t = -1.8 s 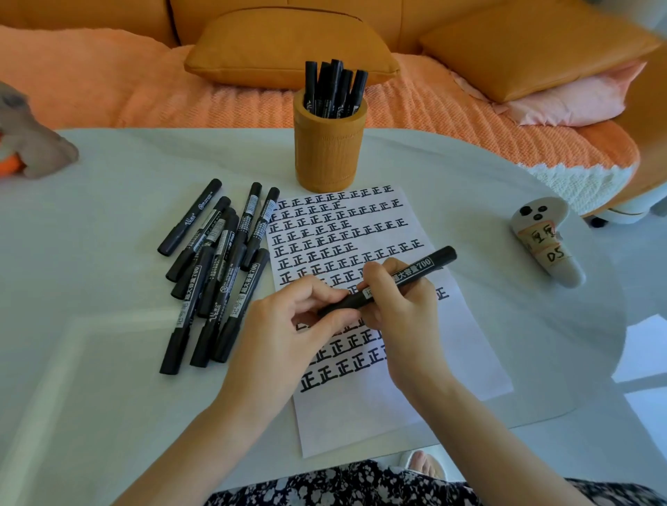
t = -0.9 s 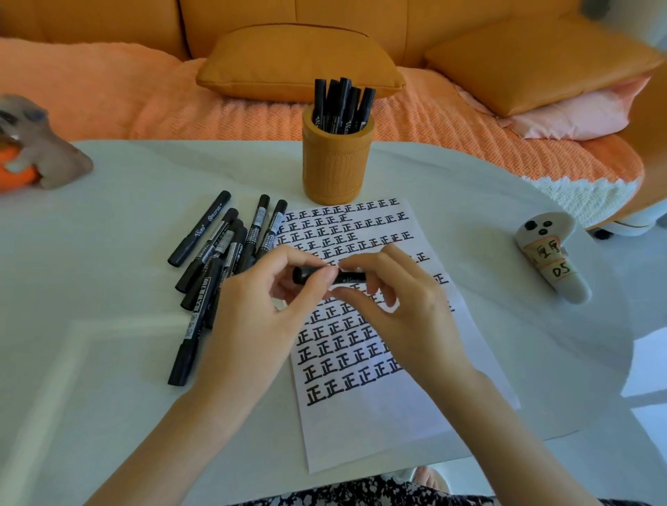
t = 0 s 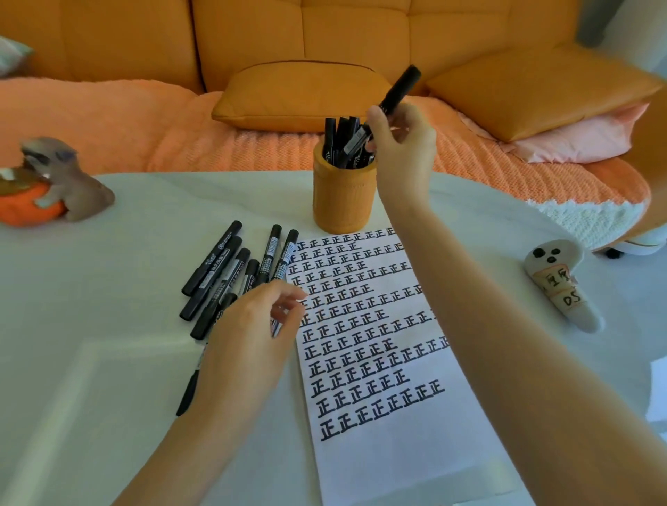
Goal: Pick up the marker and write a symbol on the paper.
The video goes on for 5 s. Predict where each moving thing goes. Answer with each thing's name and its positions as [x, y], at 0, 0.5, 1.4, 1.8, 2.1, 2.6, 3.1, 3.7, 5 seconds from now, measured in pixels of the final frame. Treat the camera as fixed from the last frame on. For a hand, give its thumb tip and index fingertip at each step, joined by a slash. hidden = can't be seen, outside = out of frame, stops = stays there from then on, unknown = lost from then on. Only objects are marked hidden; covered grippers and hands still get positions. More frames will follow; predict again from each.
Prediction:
black marker: [381, 111] [353, 127] hidden hidden hidden hidden hidden hidden hidden
black marker: [279, 319] [279, 319] [279, 319] [277, 324] [267, 306] [359, 334] [374, 331] [385, 337] [514, 358]
left hand: [303, 302]/[310, 291] [295, 306]/[304, 295] [289, 327]/[278, 302] [291, 325]/[279, 297] [272, 312]/[262, 287] [364, 348]/[352, 321] [368, 345]/[363, 354] [381, 348]/[382, 358] [363, 379]/[356, 358]
right hand: [374, 108]/[372, 119] [348, 135]/[368, 87] [373, 270]/[358, 262] [393, 312]/[375, 304] [381, 318]/[365, 313] [383, 301]/[373, 317] [404, 298]/[386, 311] [419, 302]/[398, 317] [454, 332]/[472, 366]

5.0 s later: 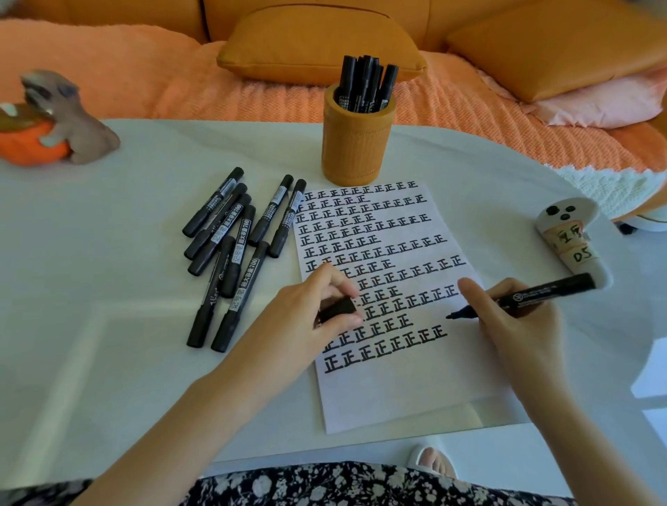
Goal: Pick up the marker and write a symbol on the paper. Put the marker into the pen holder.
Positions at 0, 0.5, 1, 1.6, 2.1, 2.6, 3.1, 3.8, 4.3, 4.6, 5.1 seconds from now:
right hand: [461, 279]/[476, 311] [476, 289]/[485, 318] [469, 289]/[479, 318] [477, 291]/[485, 318] [475, 297]/[487, 322] [476, 293]/[487, 321] [475, 293]/[485, 321] [472, 300]/[485, 323] [470, 300]/[482, 324] [480, 300]/[493, 323] [484, 301]/[491, 321]

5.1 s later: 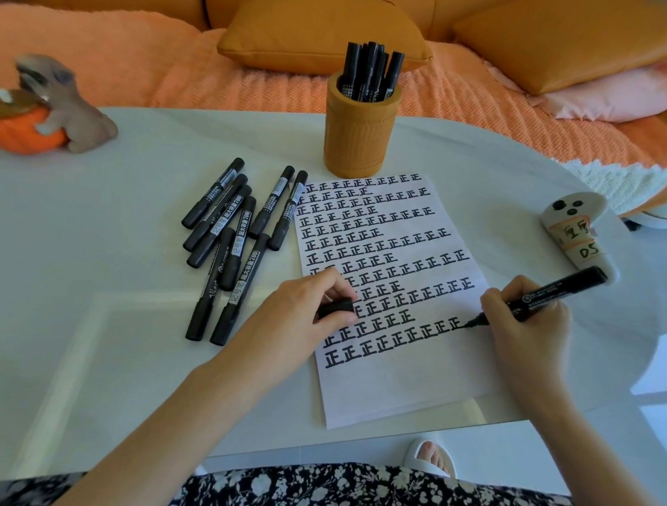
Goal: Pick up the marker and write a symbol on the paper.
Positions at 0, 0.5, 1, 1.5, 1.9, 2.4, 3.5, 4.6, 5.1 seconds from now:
black marker: [536, 298] [503, 268] [418, 271] [410, 273] [409, 269] [369, 242] [407, 29] [374, 62] [373, 62]
black marker: [241, 289] [241, 289] [241, 289] [241, 289] [241, 289] [241, 289] hidden hidden [255, 252]
left hand: [363, 316]/[362, 300] [373, 300]/[380, 280] [379, 300]/[368, 279] [385, 305]/[372, 295] [384, 297]/[374, 285] [347, 248]/[353, 255] [329, 232]/[337, 250] [275, 245]/[275, 232] [267, 261]/[254, 234]
right hand: [489, 296]/[495, 317] [478, 237]/[455, 266] [399, 242]/[420, 273] [386, 260]/[404, 284] [383, 256]/[403, 280] [382, 241]/[389, 274] [397, 37]/[401, 43] [363, 87]/[373, 42] [371, 172]/[358, 158]

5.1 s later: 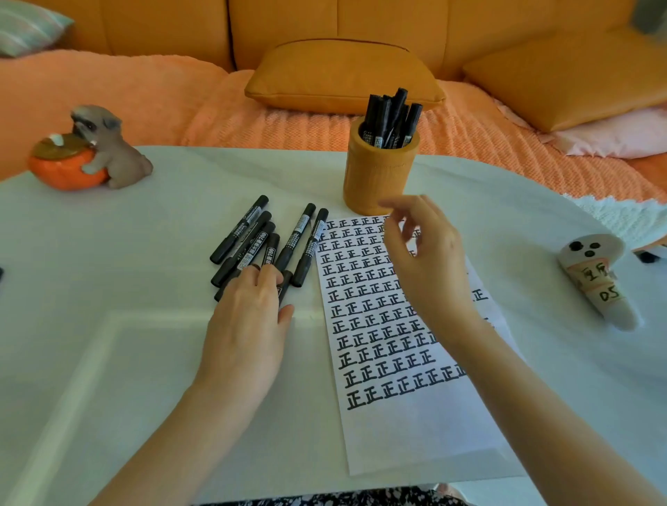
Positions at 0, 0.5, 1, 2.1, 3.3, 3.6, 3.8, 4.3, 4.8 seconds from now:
black marker: [281, 292] [283, 295] [352, 315] [395, 313] [558, 347] [570, 350] stops
left hand: [290, 300]/[279, 272] [285, 295]/[275, 266] [360, 322]/[355, 301] [389, 320]/[380, 335] [361, 346]/[372, 320] stops
right hand: [393, 219]/[380, 205] [413, 298]/[394, 289] [364, 302]/[345, 298] [411, 277]/[399, 307] [502, 311]/[526, 347] [528, 313]/[527, 344] [520, 312]/[513, 343] [516, 323]/[526, 358] [512, 324]/[523, 357]

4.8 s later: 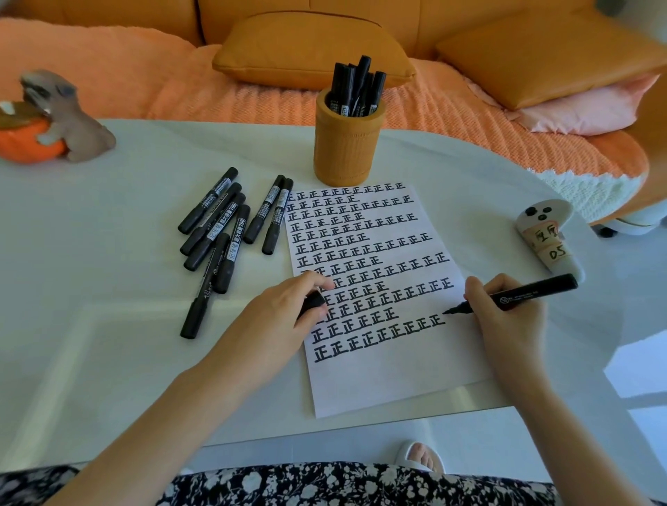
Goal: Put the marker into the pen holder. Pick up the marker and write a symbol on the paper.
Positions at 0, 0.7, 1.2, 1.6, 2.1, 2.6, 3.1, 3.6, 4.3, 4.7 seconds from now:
black marker: [511, 297] [512, 298] [518, 297] [517, 296] [511, 297] [516, 298] [515, 298] [523, 299] [476, 277] [427, 273]
left hand: [329, 303]/[339, 282] [329, 303]/[339, 283] [329, 303]/[339, 283] [330, 302]/[338, 282] [330, 302]/[340, 281] [330, 302]/[338, 282] [331, 303]/[339, 283] [330, 303]/[338, 283] [350, 312]/[340, 288] [366, 315]/[357, 288]
right hand: [468, 280]/[477, 308] [472, 284]/[483, 310] [477, 286]/[486, 311] [477, 287]/[486, 309] [470, 283]/[479, 311] [474, 291]/[481, 312] [475, 292]/[484, 312] [482, 292]/[490, 311] [448, 247]/[440, 275] [396, 248]/[425, 281]

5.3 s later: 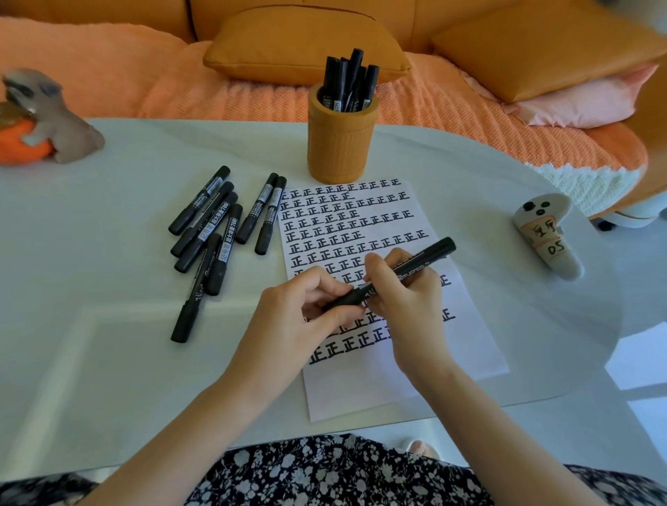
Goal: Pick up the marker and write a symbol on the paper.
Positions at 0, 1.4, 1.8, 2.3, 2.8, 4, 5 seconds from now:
black marker: [389, 276] [356, 181] [376, 63] [361, 66] [365, 84] stops
black marker: [271, 215] [271, 215] [271, 215] [271, 215] [271, 215] [352, 240] [371, 254]
left hand: [364, 312]/[355, 301] [309, 230]/[312, 246] [280, 249]/[280, 234] [276, 254]/[278, 236] [273, 244]/[270, 225] [320, 255]/[320, 241] [366, 263]/[360, 275]
right hand: [366, 262]/[393, 288] [347, 185]/[353, 184] [374, 60]/[373, 65] [357, 74]/[381, 19] [360, 94]/[373, 48] [355, 214]/[339, 231] [372, 231]/[358, 243]

